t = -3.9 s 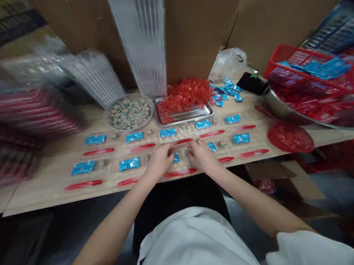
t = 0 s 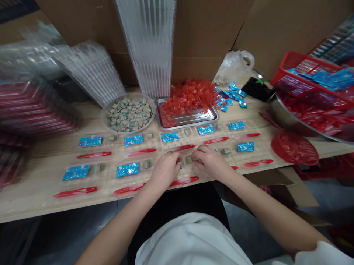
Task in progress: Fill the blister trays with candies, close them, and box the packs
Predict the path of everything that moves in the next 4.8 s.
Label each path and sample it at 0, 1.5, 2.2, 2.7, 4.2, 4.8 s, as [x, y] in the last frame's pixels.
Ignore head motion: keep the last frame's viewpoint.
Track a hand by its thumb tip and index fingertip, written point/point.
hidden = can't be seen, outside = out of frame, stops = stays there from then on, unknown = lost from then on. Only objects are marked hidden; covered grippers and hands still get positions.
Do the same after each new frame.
left hand: [179, 162]/[182, 162] [126, 123]/[129, 119] [130, 105]/[132, 104] [129, 108]/[128, 109] [181, 188]/[176, 170] [182, 188]/[176, 170]
right hand: [195, 160]/[194, 160] [156, 116]/[156, 118] [133, 104]/[135, 105] [138, 107]/[136, 105] [190, 158]/[192, 158] [191, 159]/[193, 159]

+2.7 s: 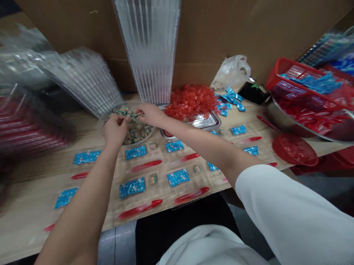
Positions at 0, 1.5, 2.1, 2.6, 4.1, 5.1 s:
left hand: [129, 118]/[128, 119] [192, 203]/[186, 183] [193, 202]/[185, 184] [194, 203]/[185, 184] [193, 201]/[186, 185] [130, 129]/[132, 126]
right hand: [139, 117]/[136, 115] [198, 168]/[200, 168] [199, 169]/[201, 169] [199, 170]/[199, 169] [206, 164]/[205, 163] [140, 124]/[139, 124]

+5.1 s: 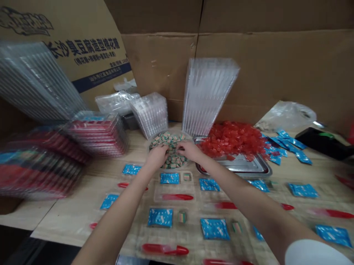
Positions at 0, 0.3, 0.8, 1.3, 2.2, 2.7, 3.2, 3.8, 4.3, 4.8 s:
small tan and green striped candy: hidden [178, 146] [179, 150] [178, 149] [177, 146] [177, 149] [179, 148] [183, 148] [233, 171] outside
left hand: [169, 154]/[171, 151] [171, 147]/[170, 149] [183, 151]/[179, 153] [180, 149]/[178, 151] [175, 149]/[173, 150] [179, 148]/[176, 150] [180, 147]/[179, 149] [187, 152]/[184, 152] [247, 180]/[238, 177] outside
right hand: [178, 151]/[177, 151] [180, 146]/[177, 145] [179, 148]/[179, 147] [177, 147]/[177, 148] [179, 146]/[178, 148] [178, 149]/[180, 150] [181, 147]/[181, 149] [186, 153]/[183, 153] [238, 180]/[236, 177] outside

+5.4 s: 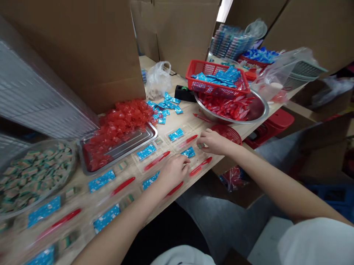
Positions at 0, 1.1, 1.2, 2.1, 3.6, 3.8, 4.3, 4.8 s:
small tan and green striped candy: hidden hidden hidden hidden [19, 170] [22, 171] [16, 172] [6, 175]
left hand: [187, 164]/[190, 164] [186, 165]/[190, 164] [186, 164]/[189, 164] [118, 167]/[123, 163] [17, 168]/[17, 171] [18, 167]/[21, 168] [20, 169]/[12, 171] [1, 178]/outside
right hand: [202, 148]/[199, 146] [198, 144]/[197, 146] [198, 144]/[197, 145] [196, 133]/[194, 133] [11, 172]/[16, 167] [15, 170]/[17, 166] [9, 171]/[13, 168] [3, 170]/[9, 172]

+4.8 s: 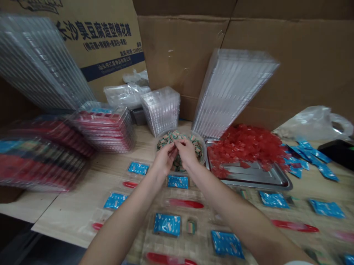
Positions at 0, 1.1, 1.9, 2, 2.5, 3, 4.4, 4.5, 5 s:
small tan and green striped candy: [175, 144] [179, 140] [204, 154] [212, 158] [306, 207] [353, 209] [350, 209] stops
left hand: [174, 144]/[173, 143] [178, 144]/[175, 141] [204, 156]/[204, 153] [213, 158]/[212, 155] [333, 228]/[310, 207] [350, 225]/[342, 212] outside outside [347, 213]/outside
right hand: [176, 140]/[174, 142] [178, 142]/[181, 144] [210, 157]/[210, 160] [216, 160]/[216, 164] [332, 230]/[323, 226] outside outside outside outside

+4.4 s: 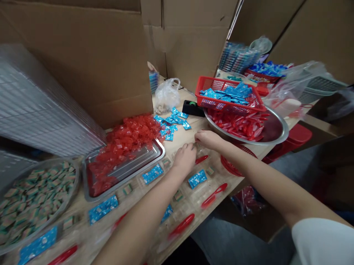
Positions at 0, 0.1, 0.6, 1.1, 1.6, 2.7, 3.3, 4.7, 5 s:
left hand: [193, 153]/[199, 149] [193, 153]/[198, 150] [188, 150]/[194, 145] [186, 147]/[190, 142] [184, 148]/[187, 145] [136, 202]/[144, 186] outside outside outside
right hand: [197, 140]/[197, 141] [198, 137]/[197, 139] [198, 142]/[195, 141] [198, 144]/[196, 143] [202, 139]/[199, 140] [198, 146]/[197, 147] [188, 193]/[186, 192] unknown

